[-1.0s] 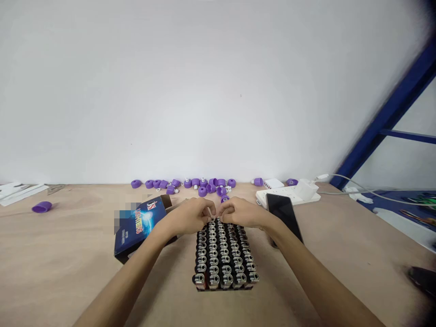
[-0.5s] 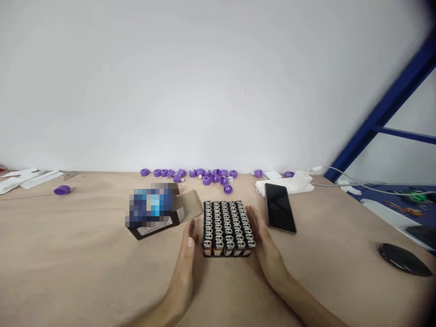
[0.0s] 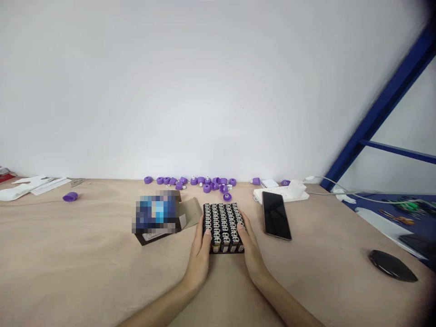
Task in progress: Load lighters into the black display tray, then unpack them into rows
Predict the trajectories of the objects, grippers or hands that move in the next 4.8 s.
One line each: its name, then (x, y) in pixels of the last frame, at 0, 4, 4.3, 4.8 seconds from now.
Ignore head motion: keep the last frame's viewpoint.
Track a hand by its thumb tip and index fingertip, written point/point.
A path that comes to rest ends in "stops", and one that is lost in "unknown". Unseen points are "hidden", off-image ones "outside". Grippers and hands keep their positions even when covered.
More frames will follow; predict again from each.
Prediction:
left hand: (207, 227)/(206, 215) (230, 312)/(225, 303) (199, 244)/(197, 244) (206, 239)/(204, 238)
right hand: (239, 221)/(238, 206) (242, 294)/(242, 305) stops

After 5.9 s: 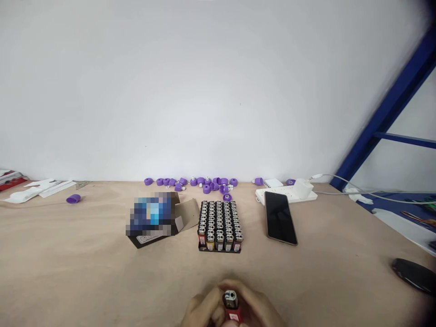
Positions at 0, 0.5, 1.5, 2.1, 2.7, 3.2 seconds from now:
red lighter: (232, 307) (238, 305) (252, 302) (251, 304) (263, 315) (252, 314)
red lighter: (202, 238) (202, 238) (195, 245) (236, 298) (245, 312) (235, 320)
left hand: (234, 318)/(220, 314) (209, 272)/(209, 272) (197, 243)/(194, 242) (239, 287)/(232, 281) unknown

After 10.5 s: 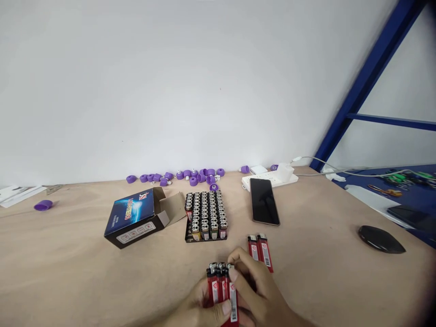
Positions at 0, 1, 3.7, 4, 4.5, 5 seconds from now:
red lighter: (233, 298) (232, 306) (267, 256) stops
red lighter: (223, 287) (223, 291) (234, 283) (242, 262) (253, 254) (257, 252)
red lighter: (214, 288) (213, 290) (215, 281) (230, 256) (234, 253) (239, 249)
left hand: (236, 305)/(243, 297) (230, 303)/(230, 296) (225, 273)/(221, 257) (235, 253)/(237, 256) (241, 250)/(239, 252) (247, 250)/(246, 260)
right hand: (229, 267)/(229, 275) (227, 276)/(231, 283) (272, 240)/(273, 239) (272, 239)/(272, 234) (274, 241)/(272, 232) (278, 237)/(274, 235)

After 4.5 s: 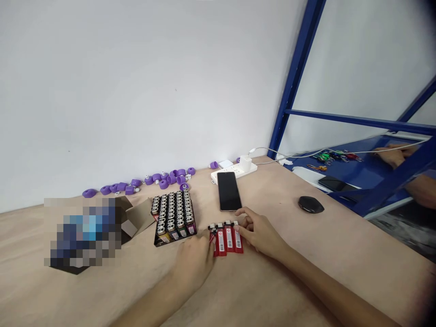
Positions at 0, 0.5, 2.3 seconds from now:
red lighter: (203, 245) (207, 240) (213, 239)
left hand: (208, 241)/(209, 243) (211, 239)/(213, 248) (156, 220)/(162, 187)
right hand: (236, 225)/(235, 218) (238, 221)/(236, 220) (243, 244)/(234, 212)

